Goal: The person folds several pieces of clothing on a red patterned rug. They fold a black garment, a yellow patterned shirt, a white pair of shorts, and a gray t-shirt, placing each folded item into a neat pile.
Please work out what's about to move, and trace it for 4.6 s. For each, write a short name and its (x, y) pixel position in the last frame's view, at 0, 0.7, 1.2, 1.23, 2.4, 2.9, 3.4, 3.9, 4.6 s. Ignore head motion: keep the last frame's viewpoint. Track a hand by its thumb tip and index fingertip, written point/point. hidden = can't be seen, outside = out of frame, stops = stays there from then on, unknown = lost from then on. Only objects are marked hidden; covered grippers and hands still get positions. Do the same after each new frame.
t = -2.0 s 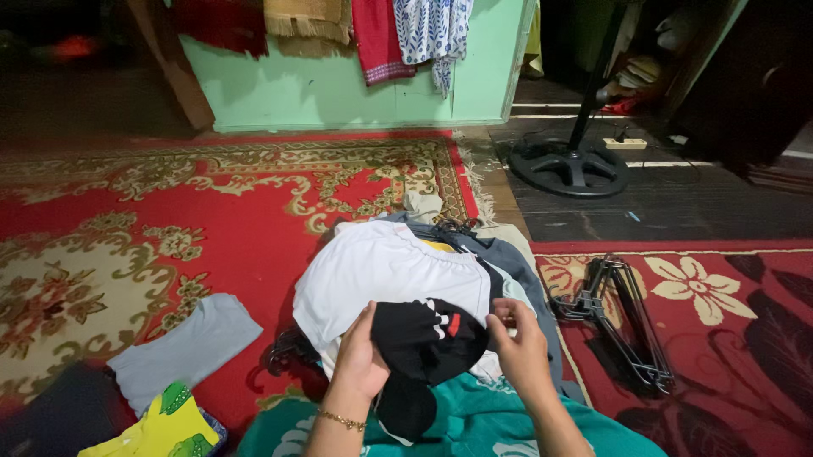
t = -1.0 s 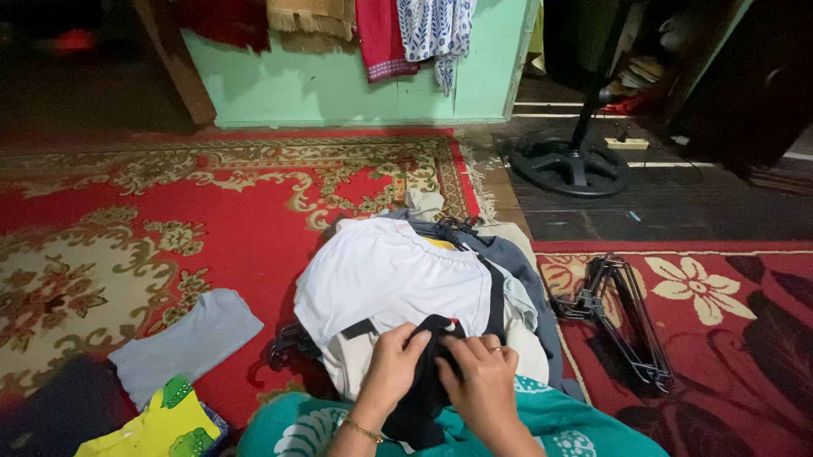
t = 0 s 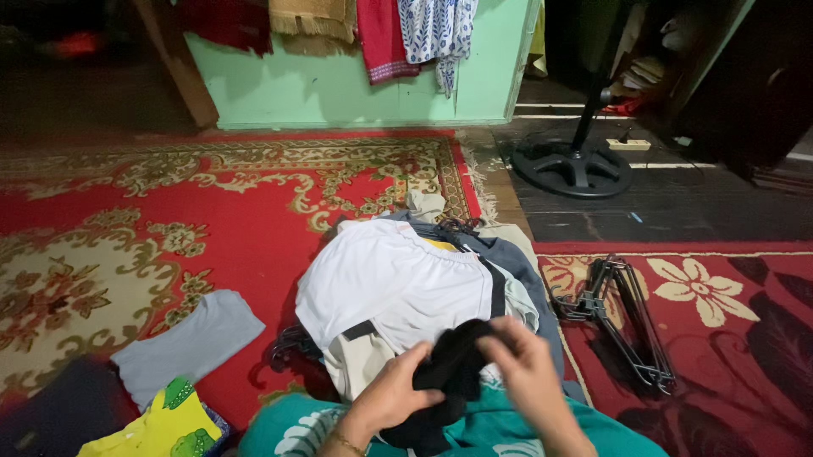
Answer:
black shorts with red and white stripes: (445, 378) (446, 306) (434, 344) (434, 343) (443, 331) (447, 322) (457, 338) (446, 324) (435, 313)
left hand: (437, 396)/(430, 350) (382, 332)/(392, 336) (404, 337)/(397, 324) (404, 338)/(397, 326) (419, 294)/(410, 281) (421, 269)/(416, 260) (458, 271)/(449, 263) (420, 287)/(441, 285) (416, 263)/(419, 236)
right hand: (483, 342)/(483, 331) (528, 322)/(515, 312) (470, 319)/(465, 313) (463, 319)/(458, 312) (507, 278)/(487, 265) (485, 277)/(475, 270) (478, 270)/(461, 257) (495, 257)/(482, 247) (526, 250)/(515, 237)

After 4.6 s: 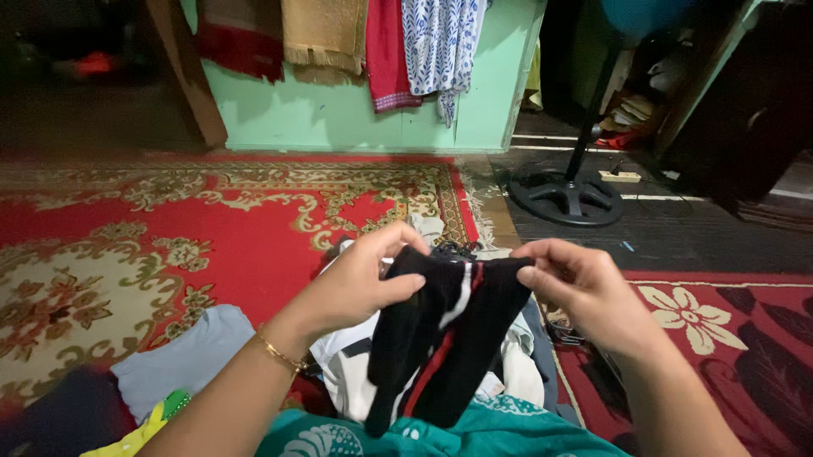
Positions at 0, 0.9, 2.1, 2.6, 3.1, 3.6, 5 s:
black shorts with red and white stripes: (438, 333) (421, 304) (419, 339) (410, 330) (412, 336) (410, 347) (378, 328)
left hand: (422, 284)/(425, 258) (377, 352)/(389, 346) (388, 339)/(390, 316) (412, 358)/(407, 331) (412, 362)/(407, 335) (402, 383)/(386, 355) (338, 353)/(329, 335)
right hand: (525, 275)/(515, 263) (469, 366)/(457, 349) (451, 337)/(449, 319) (415, 362)/(415, 329) (417, 363)/(422, 335) (426, 373)/(451, 347) (421, 342)/(430, 319)

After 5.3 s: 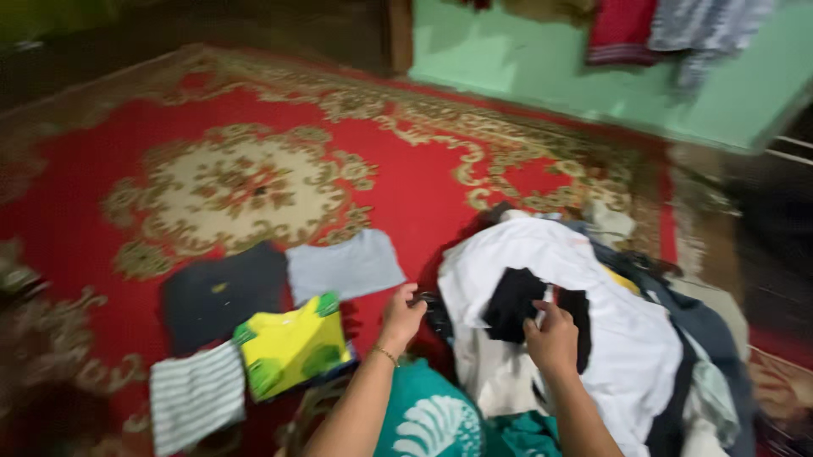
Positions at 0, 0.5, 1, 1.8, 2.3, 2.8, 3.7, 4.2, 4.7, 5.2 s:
yellow shirt with green dinosaur print: (292, 345) (299, 341) (304, 345) (362, 311) (547, 297) (544, 319) stops
left hand: (423, 303)/(414, 286) (274, 351)/(265, 343) (270, 379)/(254, 378) (317, 321)/(319, 310) (498, 295)/(501, 275) (500, 307)/(499, 300) (520, 280)/(518, 265) (526, 278)/(523, 279) (531, 284)/(534, 268) (532, 295)/(526, 269)
right hand: (527, 319)/(537, 302) (369, 321)/(374, 317) (343, 341)/(352, 340) (405, 318)/(395, 303) (591, 337)/(591, 310) (585, 350)/(585, 340) (525, 263)/(529, 253) (529, 259)/(535, 268) (569, 267)/(576, 256) (561, 306)/(574, 284)

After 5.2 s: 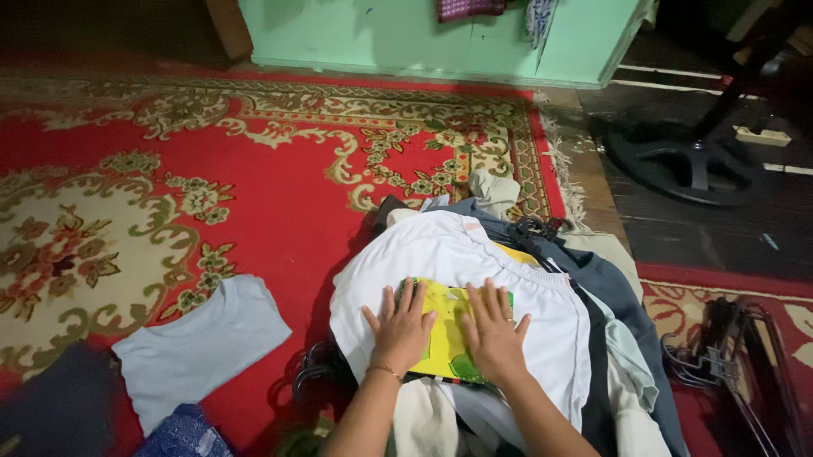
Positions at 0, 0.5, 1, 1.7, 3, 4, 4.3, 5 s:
black shorts with red and white stripes: (445, 380) (449, 383) (406, 418) outside hidden hidden hidden hidden
yellow shirt with green dinosaur print: (451, 330) (456, 331) (406, 355) outside outside hidden hidden hidden
white shorts: (457, 263) (457, 263) (457, 263) (457, 263) (457, 263) (457, 263) (457, 293) (443, 318)
left hand: (431, 316)/(419, 286) (419, 329)/(397, 318) (359, 357)/(365, 344) outside outside/(148, 454) (467, 341)/(457, 310) (466, 357)/(459, 318) (448, 323)/(420, 282)
right hand: (465, 319)/(473, 288) (490, 345)/(495, 346) (457, 362)/(446, 341) (174, 448)/(156, 422) outside/(190, 449) (520, 286)/(526, 280) (547, 277)/(560, 279) (522, 349)/(535, 347)

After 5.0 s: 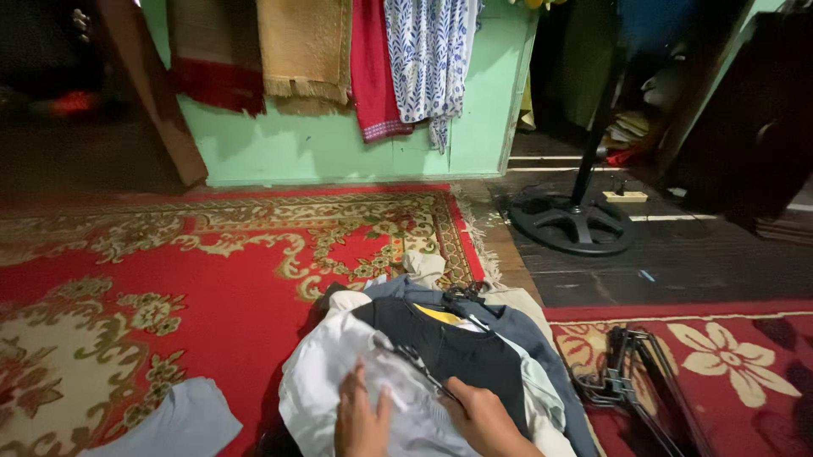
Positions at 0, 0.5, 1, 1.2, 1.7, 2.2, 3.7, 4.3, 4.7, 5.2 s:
white shorts: (375, 387) (424, 429) (430, 428) (440, 448) outside outside (425, 441) outside (463, 419) (480, 434)
black plastic hanger: (422, 369) (451, 353) (478, 351) (491, 343) (557, 333) (660, 377) hidden hidden hidden hidden
left hand: (386, 394)/(358, 360) (381, 343)/(377, 341) (349, 310)/(350, 318) (398, 328)/(398, 326) (526, 345)/(535, 328) (634, 455)/(655, 428) outside/(544, 426) (478, 427)/(479, 431) (437, 290)/(461, 287) (414, 338)/(431, 342)
right hand: (441, 401)/(453, 398) (507, 390)/(501, 372) (516, 384)/(521, 387) (536, 365)/(522, 367) (612, 334)/(597, 326) (685, 390)/(664, 371) (598, 443)/(595, 426) outside/(526, 445) (493, 388)/(481, 374) (507, 345)/(486, 335)

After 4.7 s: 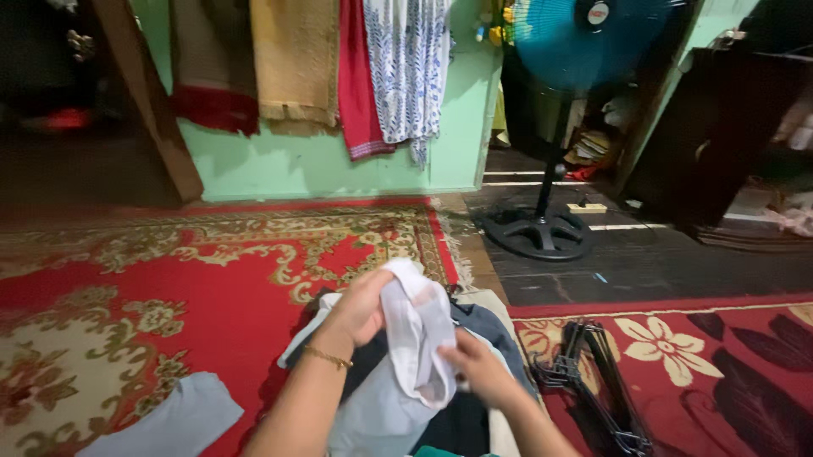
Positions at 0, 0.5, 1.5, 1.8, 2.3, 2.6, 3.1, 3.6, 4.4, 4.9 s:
white shorts: (406, 355) (416, 362) (415, 409) (417, 408) (408, 407) (404, 416) (412, 409) (415, 412) (427, 411) (433, 394)
left hand: (394, 269)/(413, 268) (377, 306)/(391, 312) (398, 379)/(389, 381) (394, 376)/(396, 378) (361, 350)/(376, 348) (366, 351)/(386, 353) (397, 390)/(367, 358) (365, 376)/(381, 373) (409, 420)/(390, 388) (381, 366)/(392, 372)
right hand: (440, 349)/(433, 341) (449, 312)/(435, 308) (443, 363)/(429, 342) (445, 365)/(438, 341) (453, 370)/(458, 353) (424, 385)/(429, 370) (447, 358)/(440, 359) (467, 366)/(471, 349) (469, 319)/(452, 325) (507, 301)/(502, 302)

